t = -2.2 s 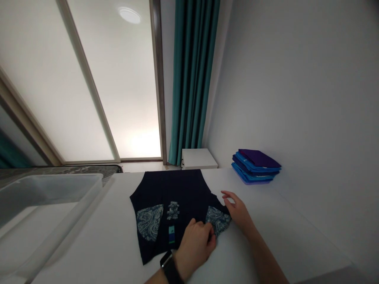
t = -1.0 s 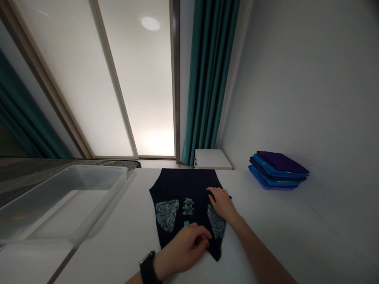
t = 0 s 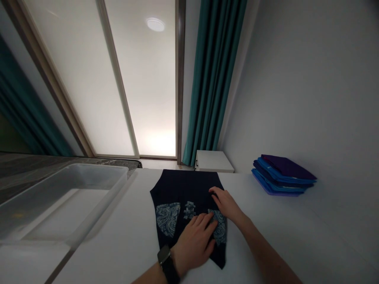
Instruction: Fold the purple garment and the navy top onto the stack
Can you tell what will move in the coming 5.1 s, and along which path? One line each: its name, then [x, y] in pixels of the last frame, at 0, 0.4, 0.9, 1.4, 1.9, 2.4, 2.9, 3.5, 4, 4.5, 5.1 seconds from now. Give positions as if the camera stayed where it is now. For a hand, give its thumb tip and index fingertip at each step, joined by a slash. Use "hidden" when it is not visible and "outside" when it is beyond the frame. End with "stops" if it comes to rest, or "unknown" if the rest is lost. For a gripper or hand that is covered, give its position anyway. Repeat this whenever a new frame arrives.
left hand: [215, 242]/[220, 224] [215, 242]/[219, 228] [214, 243]/[219, 223] [222, 253]/[225, 227] [223, 257]/[224, 229] [206, 226]/[211, 210] [218, 246]/[225, 237] [223, 262]/[223, 261] outside/[232, 262] [215, 255]/[221, 255] [200, 257]/[210, 256]
right hand: [214, 196]/[209, 194] [211, 198]/[209, 197] [206, 197]/[205, 197] [206, 196]/[206, 195] [209, 194]/[210, 196] [206, 195]/[208, 197] [207, 195]/[208, 197] [208, 195]/[209, 198] [211, 193]/[211, 196] [213, 189]/[213, 191] [211, 192]/[211, 190]

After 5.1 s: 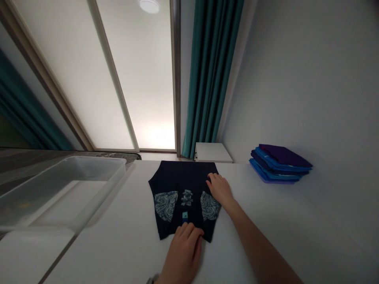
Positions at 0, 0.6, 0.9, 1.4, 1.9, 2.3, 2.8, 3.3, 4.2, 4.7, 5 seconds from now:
left hand: [196, 240]/[205, 238] [215, 270]/[215, 239] [213, 270]/[212, 239] [211, 235]/[217, 215] [217, 222]/[217, 204] [217, 222]/[219, 203] [207, 204]/[208, 193] [205, 183]/[206, 182] [202, 181]/[203, 181] [204, 186]/[204, 180] [204, 189]/[206, 182]
right hand: [208, 181]/[208, 179] [199, 206]/[193, 207] [204, 201]/[197, 200] [220, 190]/[217, 182] [218, 189]/[217, 183] [213, 181]/[210, 183] [215, 181]/[212, 179] [224, 182]/[220, 183] [211, 201]/[208, 189] [219, 192]/[213, 185] [217, 195]/[211, 189]

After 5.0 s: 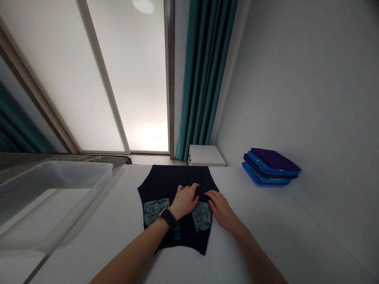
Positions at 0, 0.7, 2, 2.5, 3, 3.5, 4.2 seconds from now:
navy top with paisley sleeves: [179, 193] [178, 194] [180, 194] [179, 193] [180, 194] [177, 202] [178, 203]
left hand: [197, 195]/[199, 188] [206, 203]/[207, 194] [211, 223]/[204, 201] [184, 206]/[185, 189] [163, 218]/[167, 198] [159, 236]/[163, 210] [164, 202]/[165, 188]
right hand: [210, 201]/[204, 195] [216, 196]/[208, 192] [205, 206]/[201, 194] [203, 206]/[202, 193] [187, 216]/[188, 197] [185, 233]/[188, 207] [190, 201]/[193, 188]

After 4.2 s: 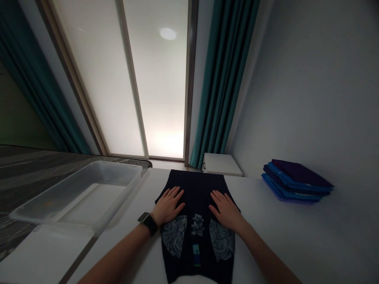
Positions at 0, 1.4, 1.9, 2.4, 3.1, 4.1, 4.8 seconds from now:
navy top with paisley sleeves: [197, 207] [197, 215] stops
left hand: [185, 204]/[185, 191] [183, 214]/[182, 200] [175, 192]/[174, 182] [171, 195]/[171, 185] [166, 174]/[166, 176] [169, 170]/[170, 170] [165, 173]/[167, 173]
right hand: [209, 206]/[211, 194] [212, 214]/[212, 202] [216, 198]/[218, 187] [218, 201]/[221, 190] [225, 185]/[223, 182] [223, 176]/[223, 178] [231, 182]/[231, 178]

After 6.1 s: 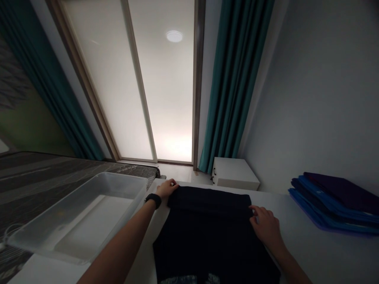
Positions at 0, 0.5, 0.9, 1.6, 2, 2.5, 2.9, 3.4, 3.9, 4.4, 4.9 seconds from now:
navy top with paisley sleeves: [211, 247] [210, 246] [209, 246] [209, 242] [210, 238] [210, 240] [210, 244] stops
left hand: [177, 185]/[175, 186] [174, 186]/[174, 184] [175, 187]/[175, 184] [173, 179]/[173, 178] [177, 171]/[176, 170] [176, 175]/[173, 175] [171, 182]/[170, 186] [171, 196]/[172, 198] [167, 200]/[168, 201] [169, 198]/[170, 193] [168, 194]/[169, 191]
right hand: [255, 216]/[249, 209] [256, 214]/[250, 208] [248, 196]/[250, 199] [249, 185]/[249, 183] [247, 177]/[248, 176] [250, 185]/[254, 182] [256, 194]/[255, 194] [250, 210]/[247, 206] [256, 214]/[252, 213] [253, 211]/[253, 207] [254, 206]/[255, 202]

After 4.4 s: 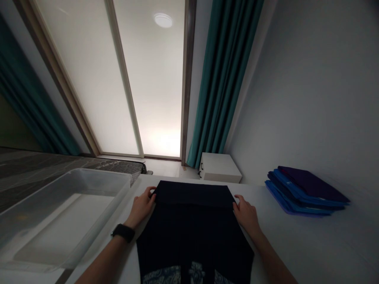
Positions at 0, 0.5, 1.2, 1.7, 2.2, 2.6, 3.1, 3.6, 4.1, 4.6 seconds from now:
left hand: [154, 195]/[156, 189] [154, 190]/[154, 187] [153, 185]/[155, 188] [162, 180]/[160, 187] [159, 179]/[158, 186] [158, 181]/[158, 187] [153, 196]/[152, 203] [149, 193]/[151, 200] [149, 198]/[147, 206] [149, 200]/[147, 209]
right hand: [235, 202]/[235, 199] [235, 197]/[237, 194] [235, 196]/[233, 199] [225, 186]/[227, 193] [228, 187]/[229, 192] [232, 193]/[233, 202] [236, 206]/[239, 215] [240, 201]/[237, 210] [240, 212]/[244, 222] [242, 211]/[244, 221]

